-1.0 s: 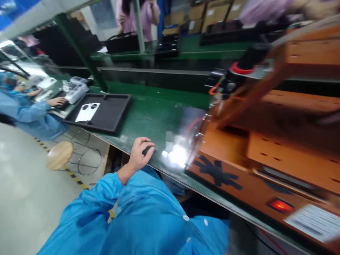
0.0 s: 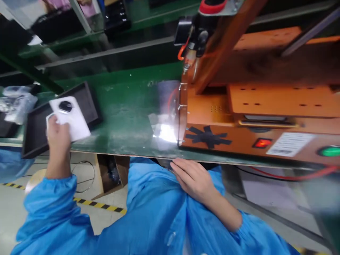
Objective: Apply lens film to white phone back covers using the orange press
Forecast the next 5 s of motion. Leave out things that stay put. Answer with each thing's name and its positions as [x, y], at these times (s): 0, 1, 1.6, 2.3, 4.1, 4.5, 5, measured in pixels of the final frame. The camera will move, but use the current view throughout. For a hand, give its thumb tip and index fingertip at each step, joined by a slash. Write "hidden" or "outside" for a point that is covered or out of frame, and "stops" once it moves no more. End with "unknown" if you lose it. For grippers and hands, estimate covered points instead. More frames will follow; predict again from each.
white phone back cover: [76, 130] [129, 131] stops
clear lens film: hidden hidden [160, 149] [159, 154] [160, 160] [150, 156] [150, 153]
right hand: [177, 171]/[170, 164] [175, 210]/[167, 175] [163, 153]/[161, 145] [163, 156]/[159, 152] [165, 158]/[164, 161] [151, 155]/[154, 161] [154, 151]/[153, 151]

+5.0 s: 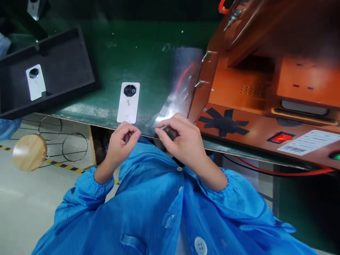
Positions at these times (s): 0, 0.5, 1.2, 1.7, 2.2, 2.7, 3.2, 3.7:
white phone back cover: [128, 103] [128, 103] [139, 122] [138, 122] [139, 122] [139, 122] [139, 122] [136, 126]
clear lens film: [152, 130] [149, 120] [135, 110] [136, 110] [137, 110] [136, 111] [135, 111] hidden
left hand: [139, 131]/[140, 135] [136, 132]/[127, 111] [135, 140]/[141, 132] [134, 139]/[141, 132] [134, 139]/[141, 132] [135, 139]/[141, 132] [134, 139]/[141, 132] [136, 141]/[142, 137]
right hand: [158, 129]/[156, 129] [152, 118]/[153, 123] [139, 107]/[143, 112] [139, 106]/[144, 111] [141, 106]/[144, 110] [140, 107]/[143, 111] [139, 105]/[141, 106] [146, 148]/[139, 140]

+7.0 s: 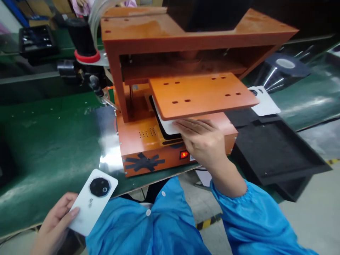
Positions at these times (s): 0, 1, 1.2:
white phone back cover: [92, 202] [109, 205] [124, 210]
left hand: [80, 204]/[79, 204] [99, 212]/[97, 198] [118, 209]/[115, 208]

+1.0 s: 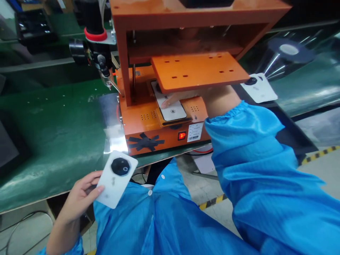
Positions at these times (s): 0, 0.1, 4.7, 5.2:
white phone back cover: [169, 104] [169, 104] hidden [179, 120]
white phone back cover: [115, 179] [129, 182] hidden hidden
left hand: [107, 183]/[104, 175] [123, 181]/[121, 181] unknown

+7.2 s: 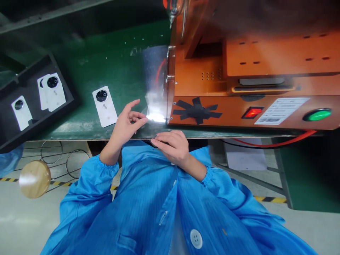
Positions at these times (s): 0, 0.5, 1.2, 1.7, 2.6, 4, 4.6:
white phone back cover: [105, 106] [105, 106] [105, 106] [105, 106] [105, 106] [127, 119] [127, 119]
clear lens film: hidden [145, 114] [140, 113] [140, 115] [125, 109] [116, 110] [117, 110]
left hand: [147, 119]/[141, 101] [140, 114]/[142, 114] [142, 120]/[144, 117] [140, 118]/[141, 118] [151, 132]/[142, 112] [134, 139]/[132, 130] [135, 139]/[132, 130]
right hand: [156, 142]/[152, 142] [147, 126]/[144, 123] [146, 117]/[145, 119] [141, 116]/[144, 119] [130, 105]/[136, 110] [118, 104]/[121, 109] [120, 103]/[122, 109]

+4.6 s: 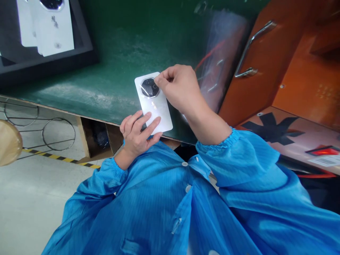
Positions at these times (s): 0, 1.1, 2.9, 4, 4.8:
white phone back cover: hidden hidden outside [257, 165] [246, 144]
white phone back cover: [154, 103] [153, 104] outside hidden outside
left hand: [160, 133]/[156, 119] [160, 132]/[156, 119] outside [263, 170]/[257, 173] [254, 149]/[237, 155]
right hand: [158, 79]/[161, 88] [156, 80]/[157, 85] outside unknown

